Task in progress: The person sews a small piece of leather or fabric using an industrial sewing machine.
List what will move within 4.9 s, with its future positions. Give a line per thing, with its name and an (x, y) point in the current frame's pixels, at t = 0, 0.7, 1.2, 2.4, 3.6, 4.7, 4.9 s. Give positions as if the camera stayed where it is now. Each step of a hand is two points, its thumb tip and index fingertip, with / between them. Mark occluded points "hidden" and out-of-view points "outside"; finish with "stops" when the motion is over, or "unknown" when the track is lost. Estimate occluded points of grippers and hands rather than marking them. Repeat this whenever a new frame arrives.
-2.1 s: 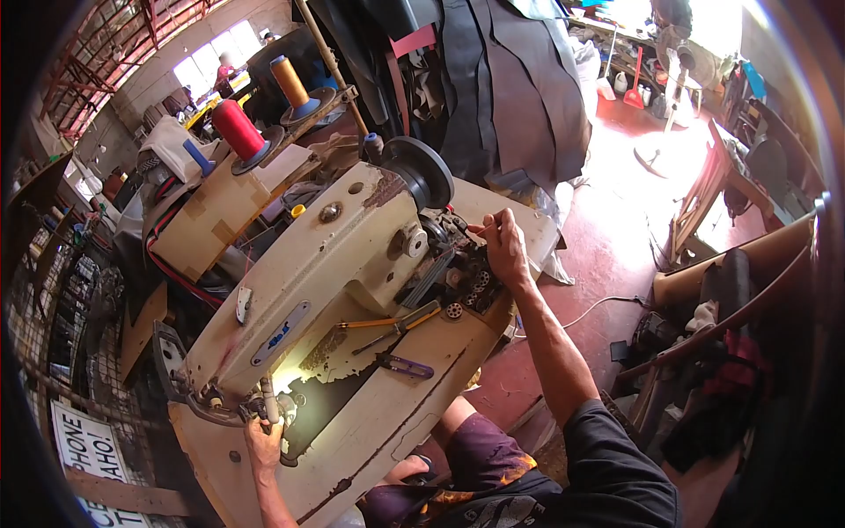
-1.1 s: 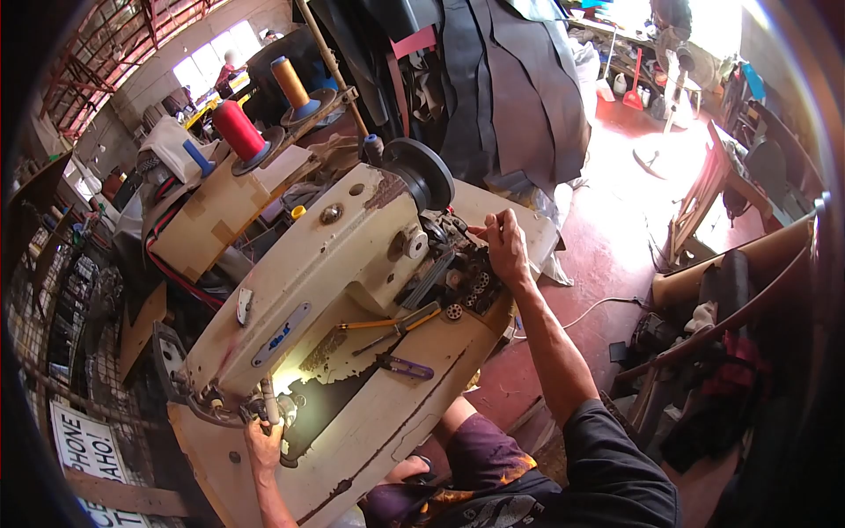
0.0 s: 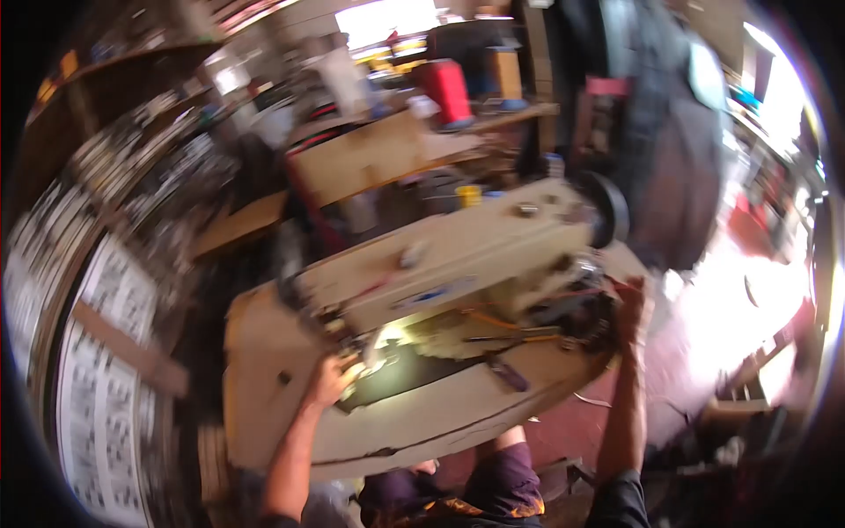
right hand: (622, 288)/(623, 284) (634, 275)/(630, 281) stops

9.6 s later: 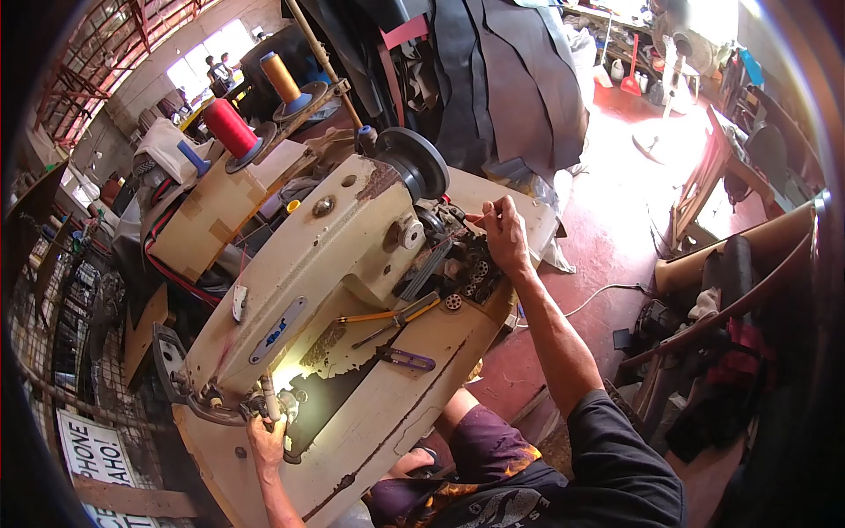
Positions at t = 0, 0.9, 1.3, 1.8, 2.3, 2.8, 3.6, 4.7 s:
left hand: (280, 418)/(277, 414) (282, 420)/(275, 422) (282, 420)/(274, 419) (280, 420)/(276, 414) (356, 431)/(358, 411) (470, 211)/(466, 208) (495, 197)/(485, 195) (302, 424)/(304, 419)
right hand: (486, 204)/(489, 213) (486, 205)/(488, 214) (486, 205)/(489, 214) (494, 203)/(497, 214) (498, 209)/(504, 218) (496, 214)/(501, 225) (508, 219)/(511, 209) (407, 348)/(394, 339)

